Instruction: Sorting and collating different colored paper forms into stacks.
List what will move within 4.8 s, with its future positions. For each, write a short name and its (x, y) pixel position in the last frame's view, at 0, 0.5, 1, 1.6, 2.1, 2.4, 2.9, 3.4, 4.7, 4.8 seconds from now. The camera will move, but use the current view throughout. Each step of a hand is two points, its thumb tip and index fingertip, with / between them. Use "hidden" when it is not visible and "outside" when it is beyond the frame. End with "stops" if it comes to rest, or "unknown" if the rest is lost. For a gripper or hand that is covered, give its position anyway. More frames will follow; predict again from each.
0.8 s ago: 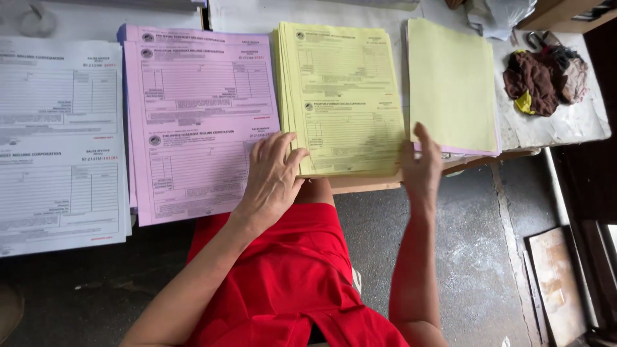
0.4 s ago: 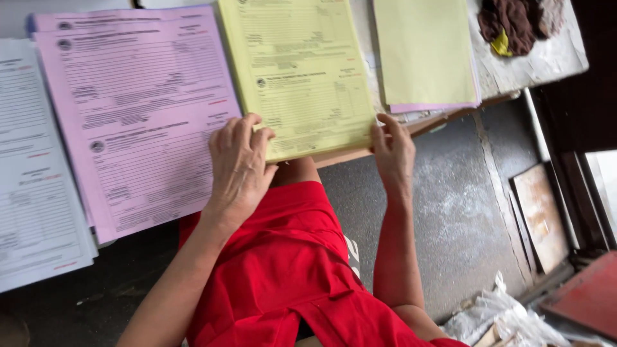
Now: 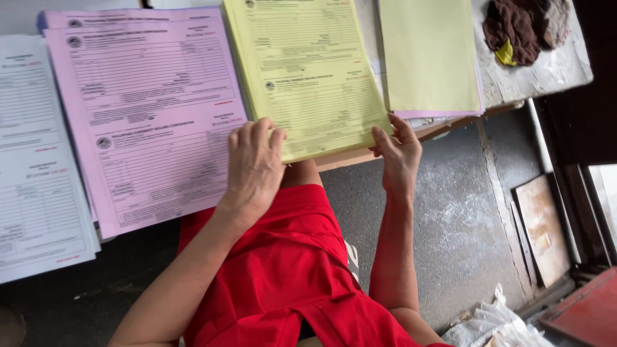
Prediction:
white invoice form: (39, 159) (39, 159) (39, 159) outside (45, 38) (187, 63) (225, 102) (453, 33) (182, 124) (167, 104)
white invoice form: hidden hidden hidden hidden outside outside outside (136, 122) hidden hidden
pink invoice form: (152, 118) (152, 118) (152, 118) (152, 118) (152, 118) (152, 118) (147, 148) (358, 60) (270, 129) (257, 114)
yellow invoice form: (308, 72) (264, 96) (264, 96) (264, 96) (264, 96) (264, 96) (264, 96) (264, 96) (132, 187) (157, 132)
pink invoice form: hidden hidden hidden hidden hidden hidden hidden (235, 203) (235, 203) (139, 162)
left hand: (276, 150)/(278, 131) (194, 192)/(212, 158) outside outside outside outside outside (171, 228)/(169, 211) (160, 229)/(155, 215) (135, 253)/(136, 227)
right hand: (377, 129)/(384, 115) (379, 135)/(395, 118) (102, 176)/(109, 174) outside outside (188, 196)/(171, 189) (211, 201)/(223, 196) (365, 163)/(371, 130) (192, 218)/(165, 196) (229, 170)/(203, 146)

